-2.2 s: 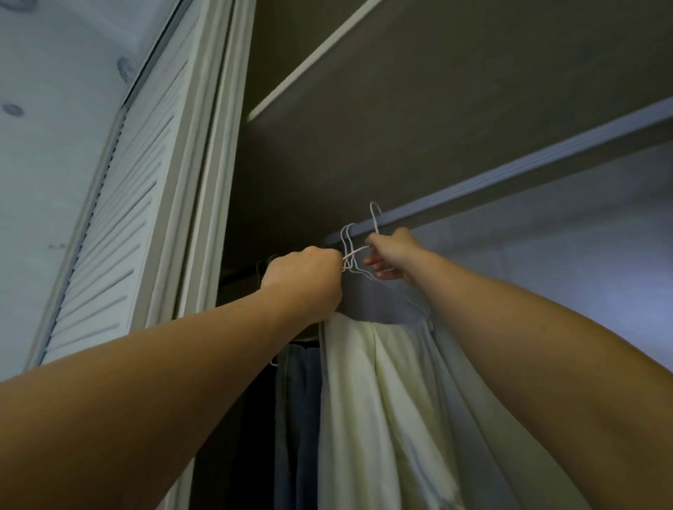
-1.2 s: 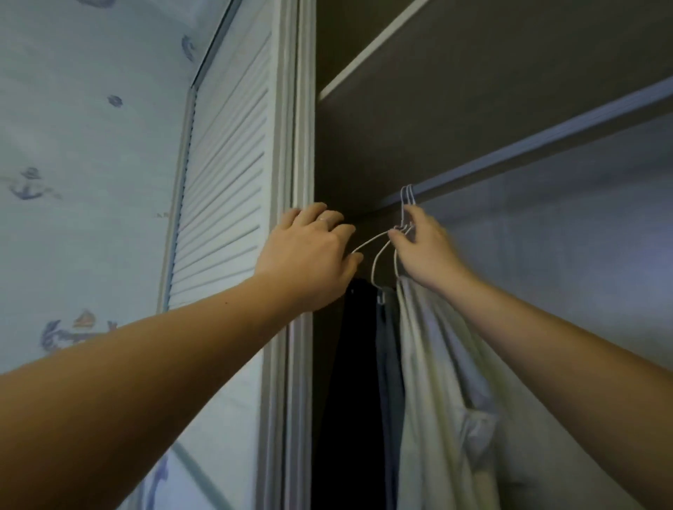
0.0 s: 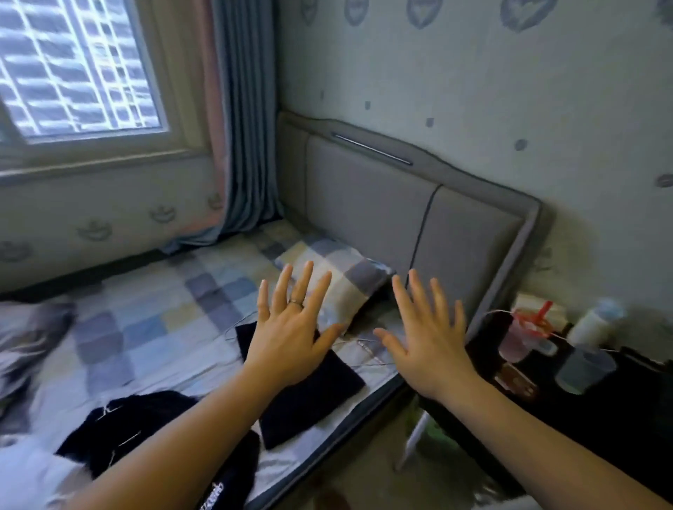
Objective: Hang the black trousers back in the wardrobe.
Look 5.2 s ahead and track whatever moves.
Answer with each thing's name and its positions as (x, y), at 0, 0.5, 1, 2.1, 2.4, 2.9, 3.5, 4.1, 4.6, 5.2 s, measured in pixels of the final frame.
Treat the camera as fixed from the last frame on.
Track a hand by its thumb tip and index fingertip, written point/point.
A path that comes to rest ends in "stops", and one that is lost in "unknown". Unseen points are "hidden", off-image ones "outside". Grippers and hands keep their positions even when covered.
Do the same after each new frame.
black trousers on a hanger: (310, 394) (310, 394) (310, 394) (296, 375) (292, 366) (291, 350) (318, 371) outside outside hidden
left hand: (342, 320)/(326, 270) (263, 286)/(244, 268) (255, 313)/(239, 306) (236, 320)/(215, 326) (228, 309)/(213, 314) (225, 283)/(221, 285) (236, 288)/(235, 294) (322, 377)/(320, 382) outside unknown
right hand: (376, 325)/(398, 274) (309, 271)/(315, 245) (294, 298)/(298, 284) (287, 304)/(295, 300) (292, 290)/(299, 287) (317, 276)/(322, 276) (372, 325)/(380, 322) outside unknown

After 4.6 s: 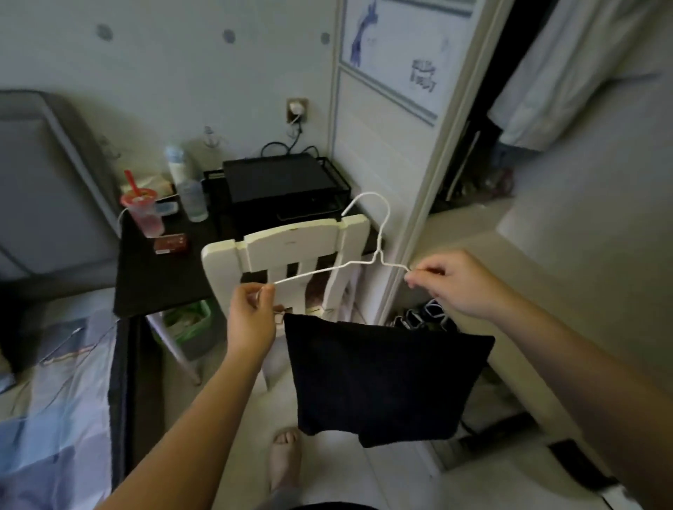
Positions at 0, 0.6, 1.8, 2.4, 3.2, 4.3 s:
black trousers on a hanger: (384, 379) (511, 350) outside outside outside outside
left hand: (267, 283)/(265, 286) (489, 202)/(486, 197) outside outside outside outside
right hand: (405, 274)/(411, 290) (586, 208)/(586, 209) outside outside outside outside

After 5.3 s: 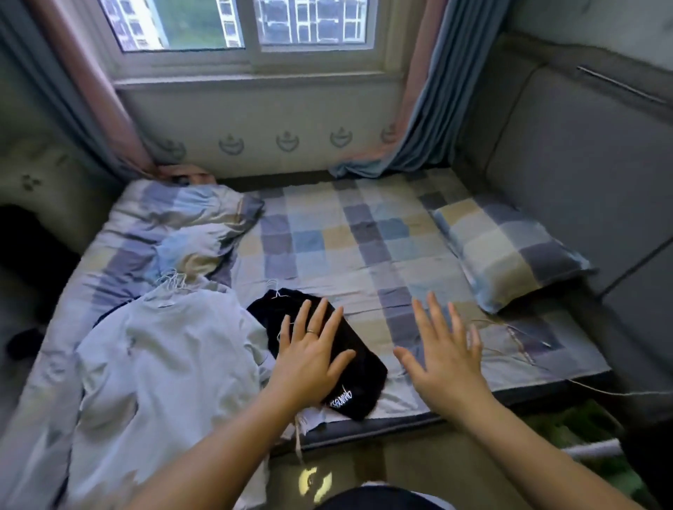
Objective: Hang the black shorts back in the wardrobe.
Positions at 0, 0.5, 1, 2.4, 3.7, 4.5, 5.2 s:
black drawstring shorts on a hanger: (342, 347) (342, 347) (342, 347) (310, 313) outside hidden hidden
left hand: (351, 348)/(338, 302) (316, 307)/(297, 294) (282, 307)/(274, 296) (263, 270)/(262, 269) outside unknown
right hand: (400, 347)/(417, 296) (366, 297)/(367, 274) (319, 303)/(321, 287) (323, 259)/(321, 260) unknown

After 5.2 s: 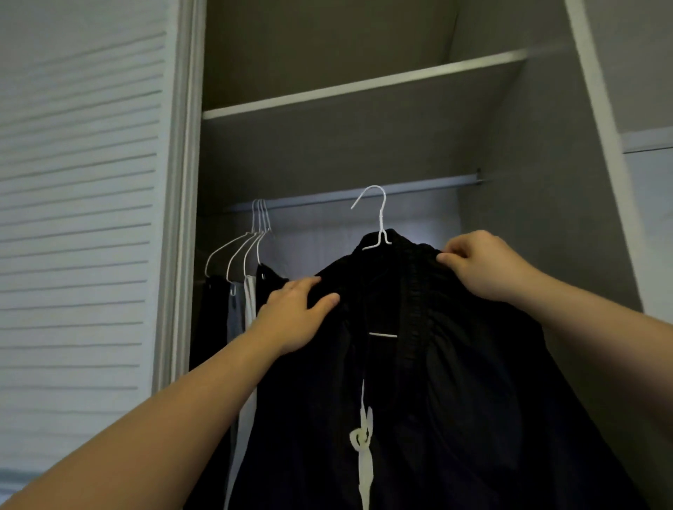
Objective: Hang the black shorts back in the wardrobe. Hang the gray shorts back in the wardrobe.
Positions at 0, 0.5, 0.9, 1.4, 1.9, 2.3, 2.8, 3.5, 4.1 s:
black drawstring shorts on a hanger: (400, 384) (366, 329) (316, 317) (297, 305) (286, 312) (291, 321) (320, 361) hidden hidden
left hand: (337, 293)/(320, 274) (337, 277)/(339, 269) (308, 274)/(300, 262) (282, 254)/(275, 247) (269, 263)/(255, 255) (262, 271)/(251, 259) outside unknown
right hand: (440, 256)/(450, 274) (356, 234)/(348, 235) (297, 234)/(299, 234) (275, 223)/(276, 226) (257, 235)/(258, 239) (261, 233)/(265, 231) (77, 443)/(88, 355) unknown

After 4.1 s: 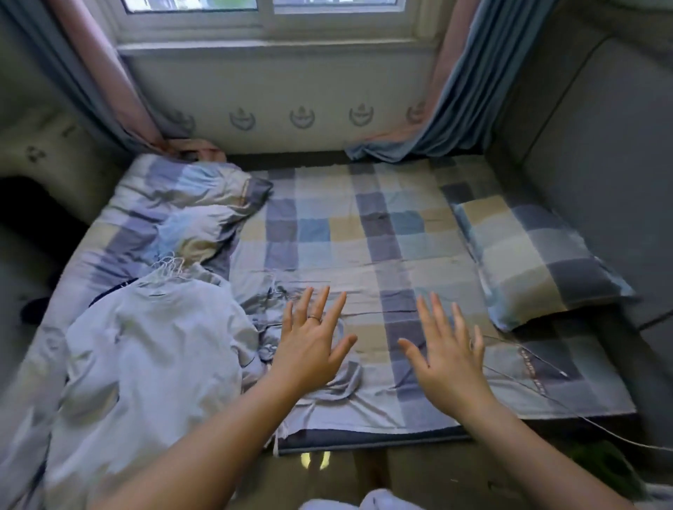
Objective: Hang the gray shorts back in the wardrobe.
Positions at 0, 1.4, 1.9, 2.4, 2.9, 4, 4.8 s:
gray drawstring shorts on a hanger: (276, 326) (300, 348) (294, 331) (286, 294) (278, 290) (425, 437) hidden
left hand: (356, 333)/(341, 289) (257, 302)/(260, 296) (257, 284)/(259, 282) (261, 250)/(263, 247) (267, 233)/(268, 233) (480, 282)/(493, 271) unknown
right hand: (401, 336)/(421, 294) (289, 301)/(291, 291) (293, 283)/(296, 280) (307, 256)/(308, 254) (321, 273)/(319, 269) (613, 381)/(602, 370) unknown

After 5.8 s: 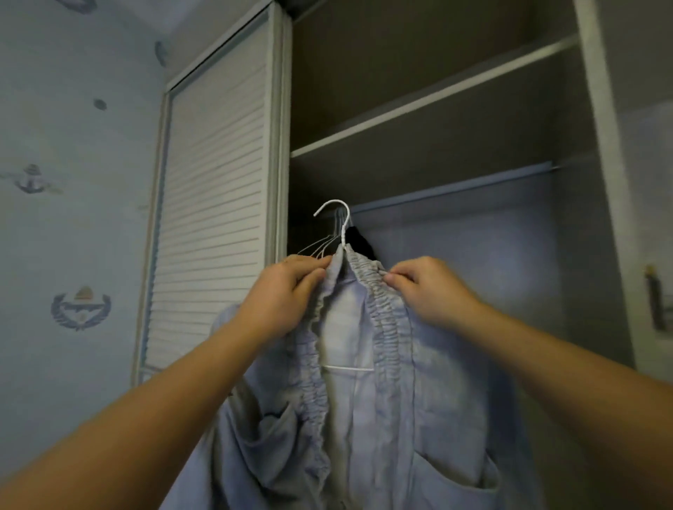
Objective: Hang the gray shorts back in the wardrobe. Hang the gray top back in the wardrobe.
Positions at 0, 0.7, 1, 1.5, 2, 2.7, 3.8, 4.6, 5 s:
gray drawstring shorts on a hanger: (363, 400) (439, 328) (403, 324) (395, 307) (379, 301) (374, 319) hidden hidden hidden
left hand: (320, 271)/(331, 255) (397, 272)/(404, 260) (378, 267)/(385, 264) (367, 256)/(367, 258) (361, 251)/(358, 252) (340, 267)/(333, 256) unknown
right hand: (386, 278)/(390, 295) (440, 240)/(435, 244) (395, 246)/(390, 247) (383, 232)/(382, 241) (362, 232)/(364, 240) (343, 241)/(350, 237) unknown

